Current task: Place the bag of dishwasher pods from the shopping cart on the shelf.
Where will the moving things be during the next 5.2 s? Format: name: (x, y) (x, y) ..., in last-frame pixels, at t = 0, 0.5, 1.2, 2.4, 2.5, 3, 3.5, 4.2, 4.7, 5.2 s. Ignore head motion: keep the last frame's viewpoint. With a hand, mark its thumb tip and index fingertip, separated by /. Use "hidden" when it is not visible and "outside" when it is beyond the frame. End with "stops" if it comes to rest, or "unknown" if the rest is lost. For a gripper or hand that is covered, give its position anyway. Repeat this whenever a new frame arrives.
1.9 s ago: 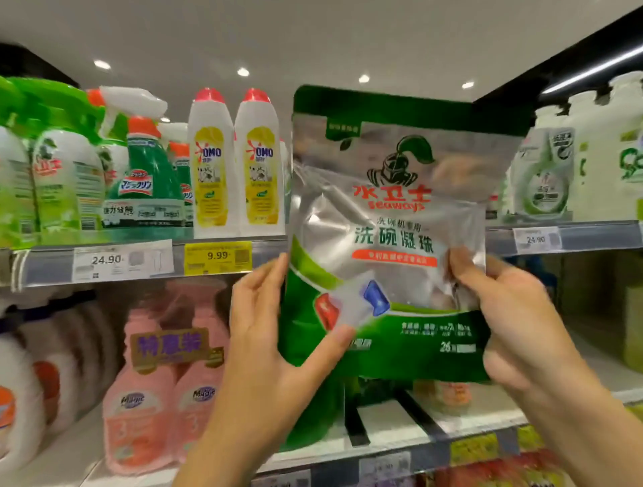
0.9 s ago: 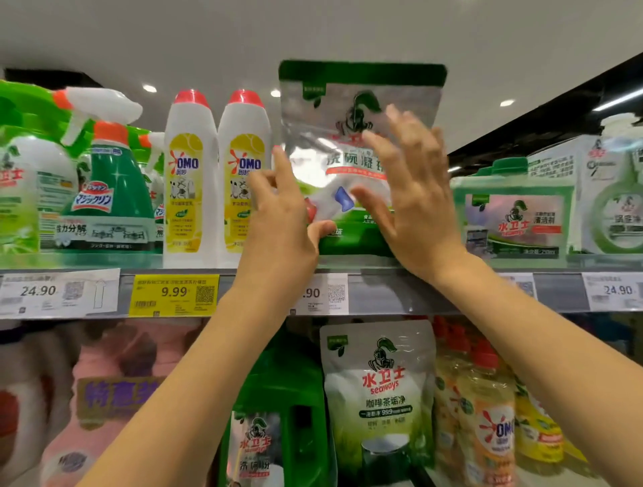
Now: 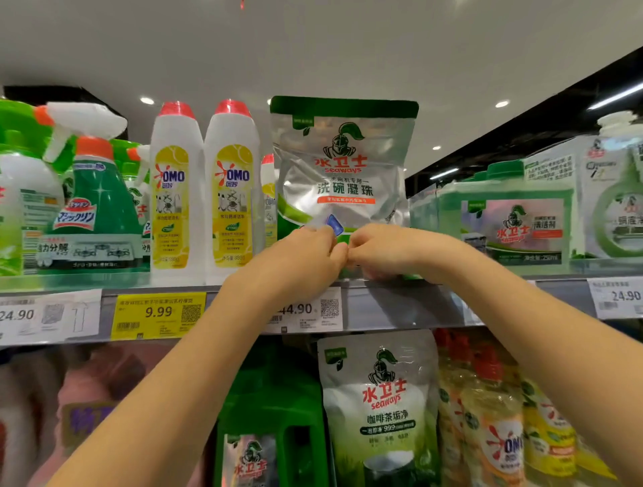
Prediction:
silver and green dishwasher pod bag: (342, 183) (343, 190) (356, 195) stops
left hand: (345, 241)/(335, 259) (348, 253)/(332, 268) (352, 283)/(351, 269) unknown
right hand: (344, 260)/(357, 273) (344, 255)/(348, 260) (347, 276)/(346, 281) unknown

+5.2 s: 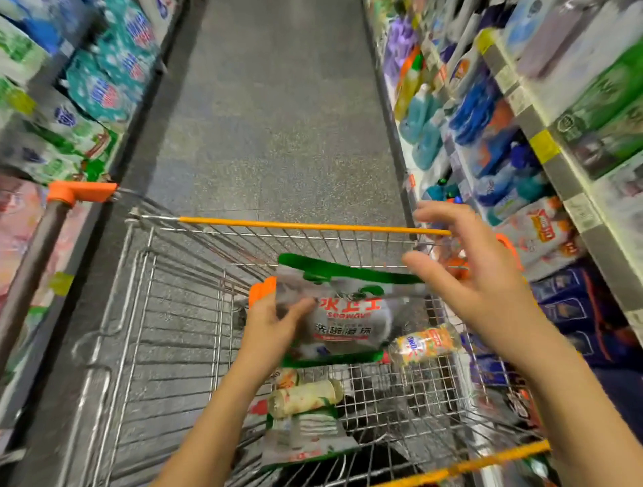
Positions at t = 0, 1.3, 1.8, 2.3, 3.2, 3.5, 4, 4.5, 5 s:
silver and green dishwasher pod bag: (344, 313) (464, 462) hidden hidden hidden hidden hidden hidden hidden
left hand: (311, 300)/(315, 304) (380, 433)/(373, 381) unknown
right hand: (410, 256)/(408, 220) (573, 454)/(530, 428) unknown

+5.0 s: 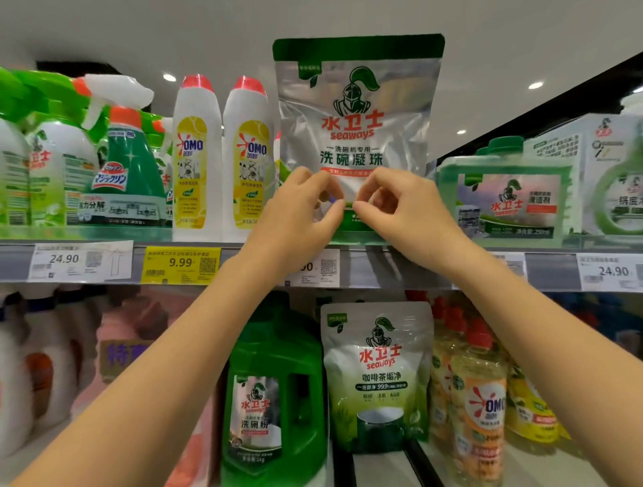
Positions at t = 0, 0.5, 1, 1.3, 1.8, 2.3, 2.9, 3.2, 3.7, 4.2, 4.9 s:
silver and green dishwasher pod bag: (355, 144) (380, 179) stops
left hand: (347, 198)/(345, 193) (297, 388)/(298, 357) unknown
right hand: (354, 203)/(360, 204) (331, 391)/(331, 380) unknown

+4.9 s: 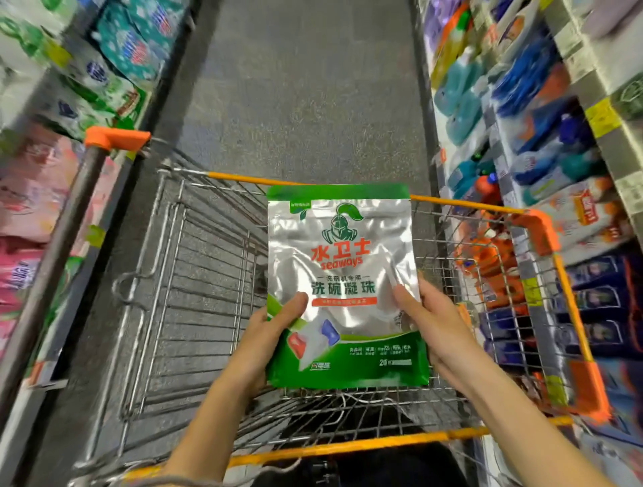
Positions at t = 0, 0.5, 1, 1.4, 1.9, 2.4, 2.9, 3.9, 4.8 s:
silver and green dishwasher pod bag: (344, 287) (392, 311) outside hidden hidden hidden hidden hidden hidden
left hand: (313, 302)/(311, 304) (352, 319)/(341, 306) outside unknown
right hand: (394, 287)/(380, 280) (452, 320)/(438, 305) outside unknown

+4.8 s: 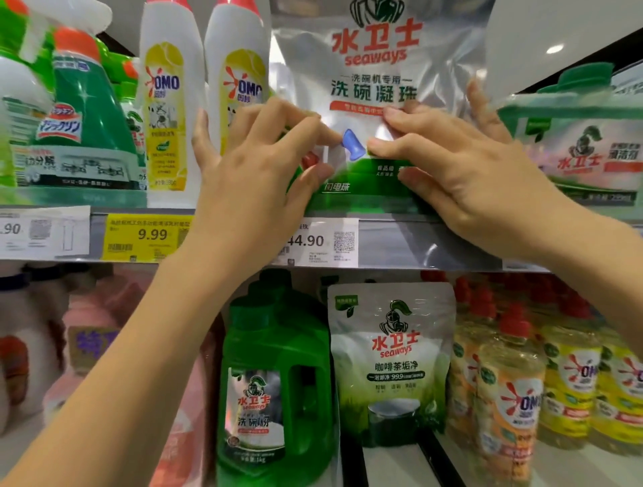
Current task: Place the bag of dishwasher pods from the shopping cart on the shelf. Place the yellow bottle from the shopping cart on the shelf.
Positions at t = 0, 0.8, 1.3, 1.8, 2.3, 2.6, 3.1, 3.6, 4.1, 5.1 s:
silver and green dishwasher pod bag: (380, 90) (398, 209) hidden hidden hidden hidden hidden hidden hidden hidden
left hand: (329, 160)/(333, 137) (369, 357)/(367, 323) unknown
right hand: (397, 170)/(372, 144) (385, 384)/(383, 356) unknown

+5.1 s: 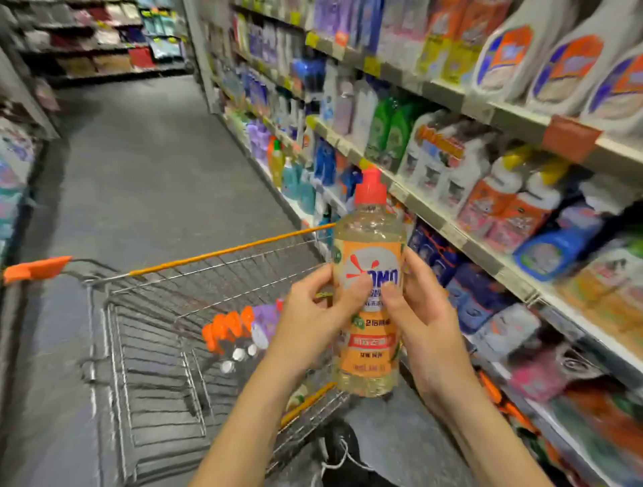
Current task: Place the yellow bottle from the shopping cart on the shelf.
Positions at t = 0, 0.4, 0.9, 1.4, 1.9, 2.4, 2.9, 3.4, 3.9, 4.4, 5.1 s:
yellow OMO bottle with orange label and red cap: (368, 291) outside hidden hidden hidden hidden hidden hidden hidden hidden hidden
left hand: (372, 282)/(370, 275) outside unknown
right hand: (379, 287)/(389, 245) outside unknown

